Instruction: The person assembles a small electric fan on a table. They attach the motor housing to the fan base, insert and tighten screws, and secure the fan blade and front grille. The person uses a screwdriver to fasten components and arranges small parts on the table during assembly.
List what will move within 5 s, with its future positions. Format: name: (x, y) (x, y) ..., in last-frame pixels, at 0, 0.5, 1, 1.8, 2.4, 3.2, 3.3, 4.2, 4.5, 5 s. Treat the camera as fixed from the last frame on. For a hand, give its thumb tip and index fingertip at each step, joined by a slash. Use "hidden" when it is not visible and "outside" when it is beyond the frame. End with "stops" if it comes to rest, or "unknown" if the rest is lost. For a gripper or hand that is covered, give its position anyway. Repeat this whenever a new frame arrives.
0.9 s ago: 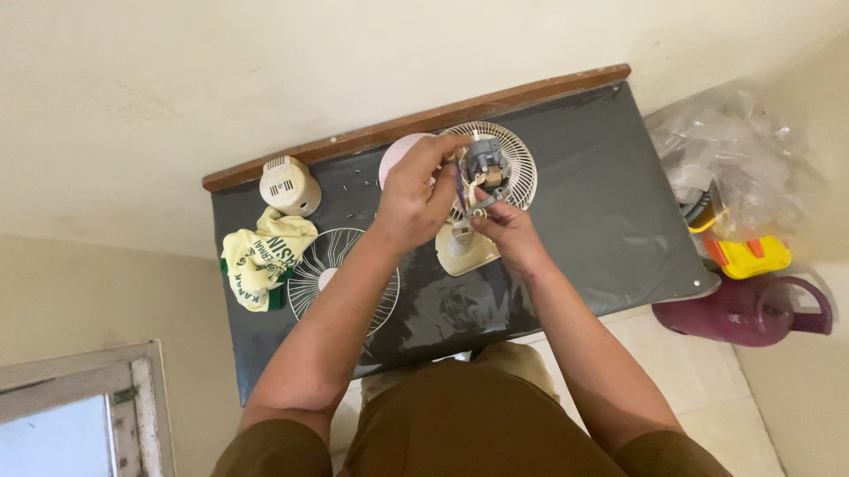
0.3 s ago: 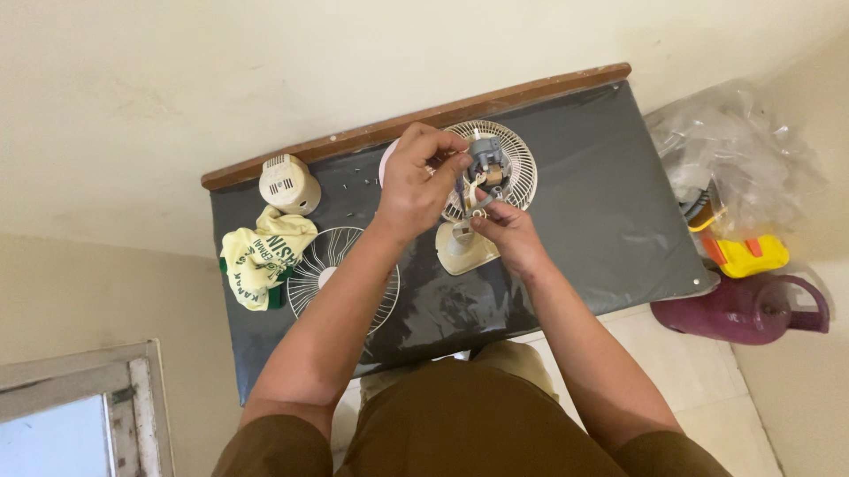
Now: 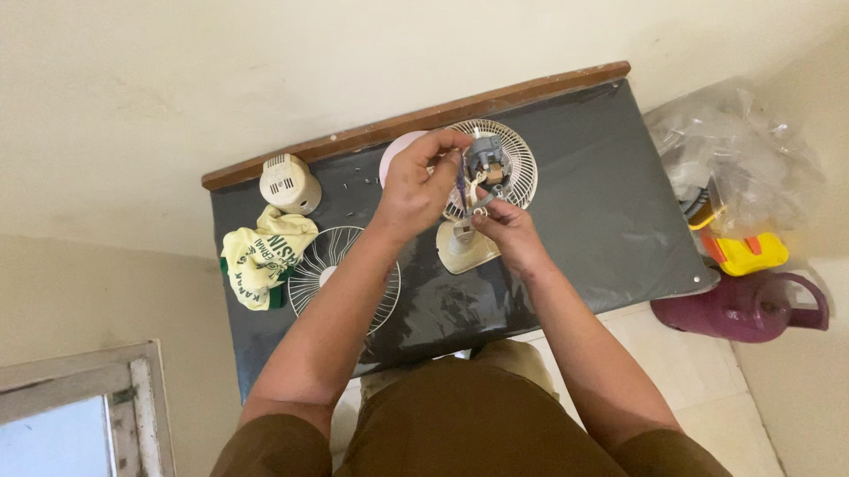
left hand: (461, 157)/(466, 140) (461, 164)/(464, 143) (461, 156)/(461, 139) (463, 154)/(461, 132) (458, 151)/(467, 132) (460, 153)/(459, 133) (456, 153)/(465, 134) (461, 159)/(465, 140) (453, 156)/(461, 141) (461, 154)/(448, 141)

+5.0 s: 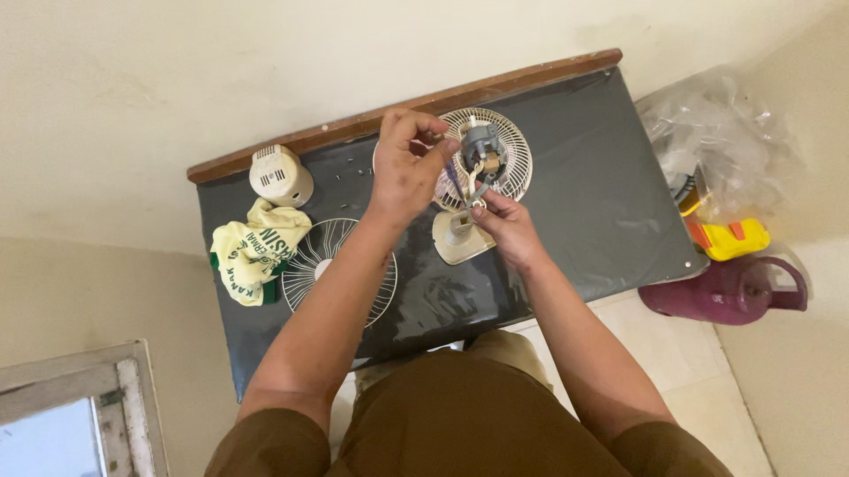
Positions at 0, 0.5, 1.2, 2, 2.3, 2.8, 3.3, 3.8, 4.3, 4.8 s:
screwdriver with purple-blue handle: (455, 180) (463, 184) (461, 179) (422, 174) (395, 211) (411, 251) (399, 247) stops
left hand: (457, 146)/(444, 133) (455, 153)/(460, 130) (454, 141)/(459, 127) (414, 149)/(404, 130) (406, 202)/(392, 189) (414, 217)/(397, 209) (405, 209)/(394, 206) (347, 196)/(342, 195) (379, 161)/(379, 146) (395, 139)/(402, 137)
right hand: (474, 211)/(470, 185) (475, 210)/(470, 186) (475, 213)/(470, 188) (477, 211)/(472, 189) (480, 209)/(475, 188) (483, 207)/(479, 187) (514, 198)/(492, 194) (440, 251)/(441, 243) (384, 194)/(411, 177) (371, 195)/(409, 174)

